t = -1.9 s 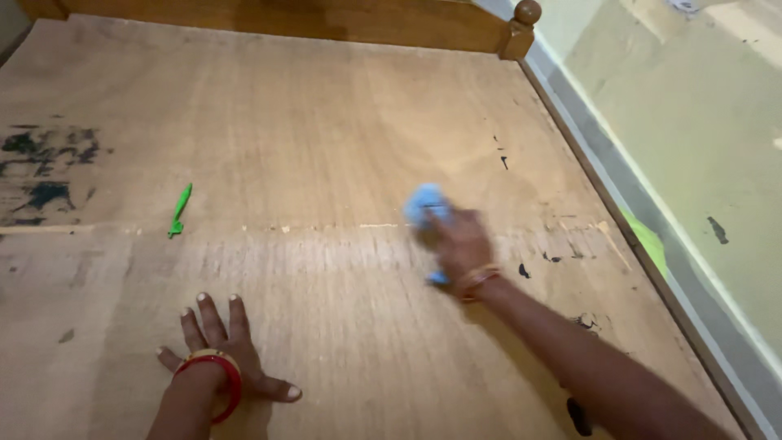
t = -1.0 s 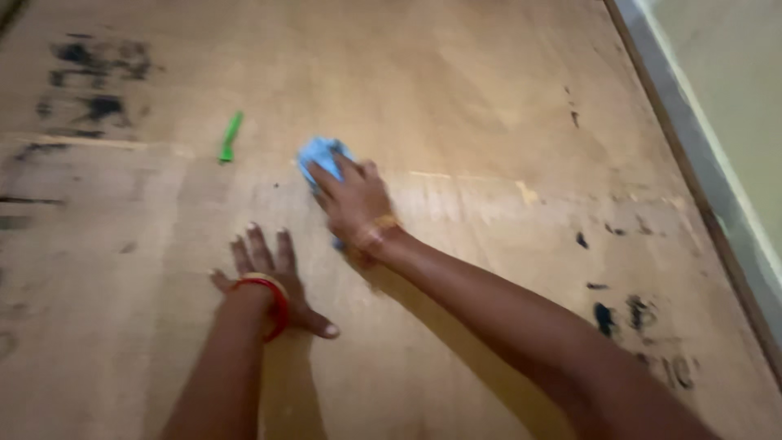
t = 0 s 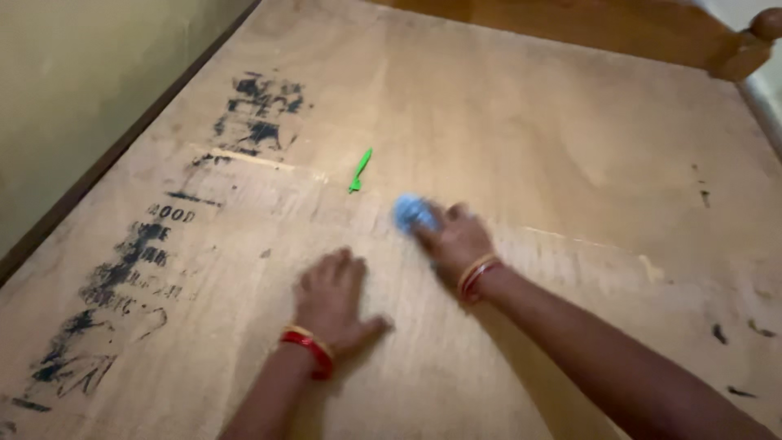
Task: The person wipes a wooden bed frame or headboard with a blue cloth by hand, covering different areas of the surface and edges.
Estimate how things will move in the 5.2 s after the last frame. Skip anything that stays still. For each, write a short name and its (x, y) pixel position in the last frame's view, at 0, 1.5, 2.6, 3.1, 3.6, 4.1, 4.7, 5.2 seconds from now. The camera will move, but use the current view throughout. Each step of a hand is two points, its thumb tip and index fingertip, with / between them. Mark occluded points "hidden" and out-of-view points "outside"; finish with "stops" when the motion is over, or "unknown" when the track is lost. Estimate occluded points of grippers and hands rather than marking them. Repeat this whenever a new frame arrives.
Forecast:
blue cloth: (415, 215) (313, 152) (367, 256) (221, 353) (291, 147) (91, 253) (89, 197) (57, 235)
left hand: (382, 326)/(351, 262) (292, 258)/(223, 228) (293, 290)/(220, 234) (160, 204)/(156, 216) (155, 199)/(157, 205) outside (31, 236)/outside (59, 252)/outside
right hand: (427, 242)/(410, 224) (322, 183)/(308, 167) (393, 265)/(371, 256) (250, 362)/(222, 365) (294, 180)/(278, 163) (115, 303)/(73, 282) (113, 212)/(97, 202) (89, 258)/(64, 251)

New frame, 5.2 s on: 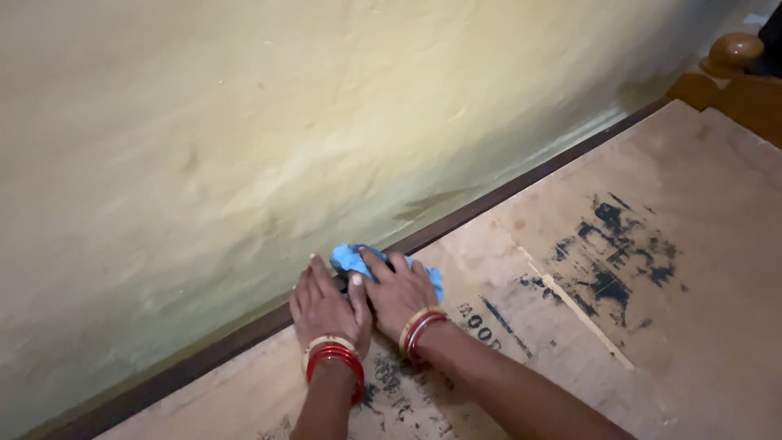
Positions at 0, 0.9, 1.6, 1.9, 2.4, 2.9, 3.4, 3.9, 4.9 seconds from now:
blue cloth: (364, 263) (453, 201) (438, 219) (409, 233) (445, 205) (441, 210) (417, 225) (388, 248) (584, 281)
left hand: (359, 280)/(319, 255) (359, 288)/(324, 270) (355, 304)/(332, 282) (357, 304)/(334, 283) (352, 303)/(330, 283) (351, 303)/(329, 282) (351, 300)/(330, 281) (355, 298)/(333, 279) (367, 302)/(347, 276)
right hand: (372, 298)/(360, 277) (462, 217)/(464, 196) (460, 263)/(436, 227) (421, 265)/(407, 251) (448, 235)/(441, 225) (449, 232)/(436, 221) (438, 252)/(419, 235) (402, 276)/(400, 255) (593, 317)/(590, 287)

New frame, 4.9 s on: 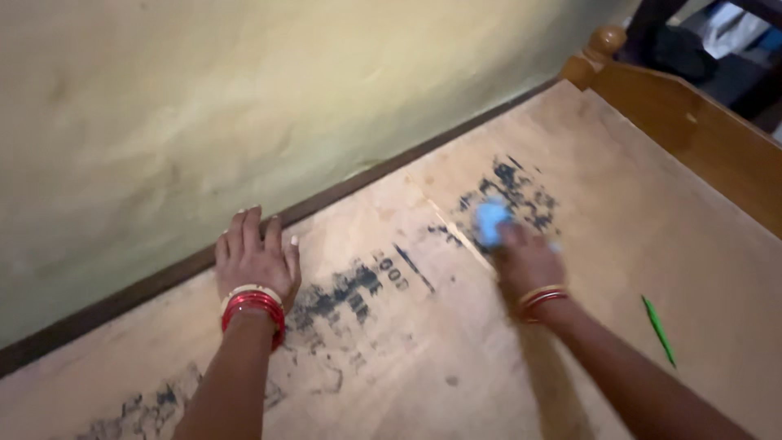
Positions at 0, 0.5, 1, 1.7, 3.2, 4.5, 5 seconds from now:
blue cloth: (494, 224) (395, 376) (530, 326) (518, 345) outside outside outside
green pen: (659, 330) (659, 330) (659, 330) (659, 330) (659, 330) outside outside
left hand: (293, 243)/(272, 218) (340, 294)/(336, 281) (430, 285)/(429, 282) (526, 334)/(507, 307) outside/(551, 375) outside/(663, 351) outside/(668, 363)
right hand: (499, 254)/(498, 228) (410, 415)/(402, 387) (542, 366)/(546, 328) (513, 392)/(510, 365) outside outside outside

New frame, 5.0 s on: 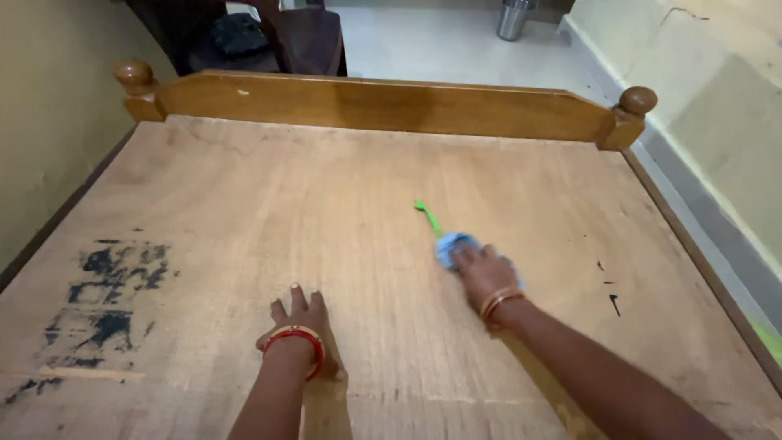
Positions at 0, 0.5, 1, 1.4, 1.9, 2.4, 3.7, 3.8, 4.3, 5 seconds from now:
blue cloth: (458, 252) (360, 289) (342, 300) (466, 224) (439, 311) outside (396, 217) (388, 196) outside outside
green pen: (430, 219) (439, 207) (439, 207) (437, 208) (427, 195) stops
left hand: (349, 378)/(314, 290) (347, 383)/(318, 288) (347, 382)/(316, 289) (346, 382)/(314, 290) (338, 380)/(319, 309) (341, 383)/(317, 315) (300, 331)/(308, 307) (280, 290)/(288, 270) outside outside
right hand: (454, 268)/(445, 252) (369, 306)/(352, 288) (357, 311)/(347, 300) (462, 242)/(457, 227) (471, 335)/(444, 319) outside (388, 182)/(401, 176) (382, 149)/(390, 142) unknown

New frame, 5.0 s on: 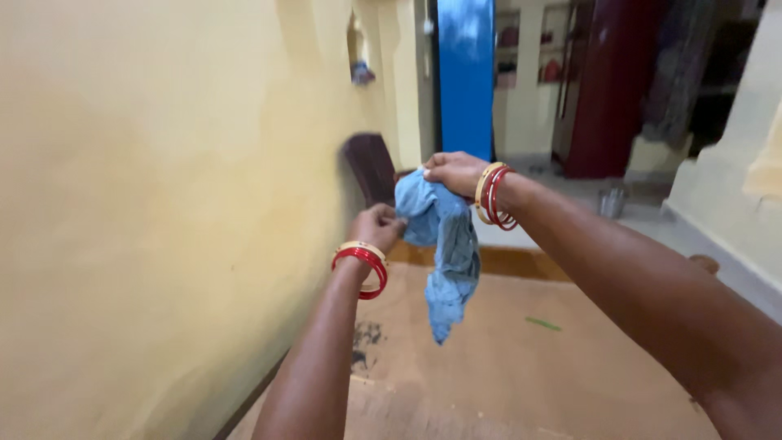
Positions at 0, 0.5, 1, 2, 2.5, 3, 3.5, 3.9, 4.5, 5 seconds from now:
blue cloth: (440, 238) (410, 261) (415, 337) (412, 356) (433, 339) (403, 361) (493, 344) (316, 437) (384, 325) (265, 427)
left hand: (406, 220)/(397, 214) (385, 240)/(382, 241) (375, 308)/(375, 303) (357, 354)/(357, 343) (376, 381)/(361, 350) (377, 383)/(364, 351) (363, 375)/(352, 357) (304, 350)/(292, 353) (311, 342)/(313, 352) (235, 360)/(235, 366)
right hand: (425, 178)/(426, 181) (428, 239)/(426, 243) (422, 299)/(422, 303) (445, 346)/(444, 335) (436, 346)/(434, 336) (401, 387)/(392, 377) (486, 335)/(485, 337) outside (384, 320)/(379, 313) outside

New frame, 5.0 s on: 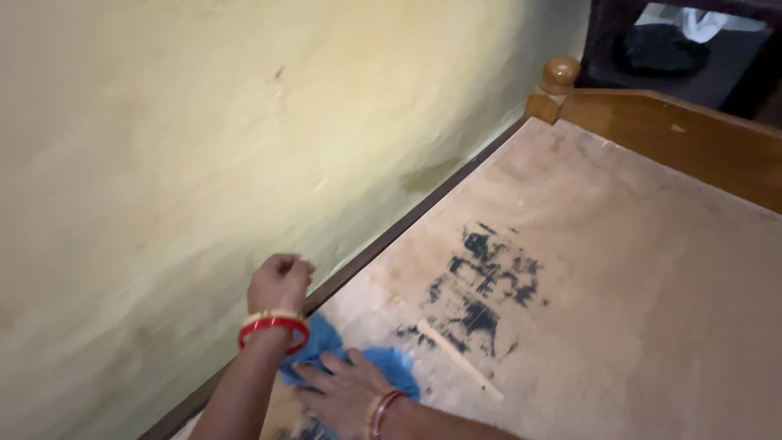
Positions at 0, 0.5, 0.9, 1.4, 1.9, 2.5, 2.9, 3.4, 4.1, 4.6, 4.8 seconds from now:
blue cloth: (340, 361) (543, 217) (528, 273) (616, 245) (457, 382) (431, 302) (397, 247) (427, 217) (378, 235) (385, 244) (431, 199)
left hand: (306, 258)/(309, 261) (444, 299)/(416, 251) (449, 304)/(422, 254) (442, 310)/(422, 260) (446, 307)/(422, 276) (343, 273)/(321, 262) (345, 272)/(320, 258) (332, 246)/(327, 267) stops
right hand: (324, 400)/(305, 380) (537, 240)/(527, 225) (529, 331)/(514, 311) (625, 293)/(614, 281) (476, 427)/(462, 405) (403, 345)/(392, 329) (377, 273)/(372, 247) (423, 229)/(418, 209) (369, 252)/(368, 244) (375, 260)/(370, 250) (429, 213)/(426, 203)

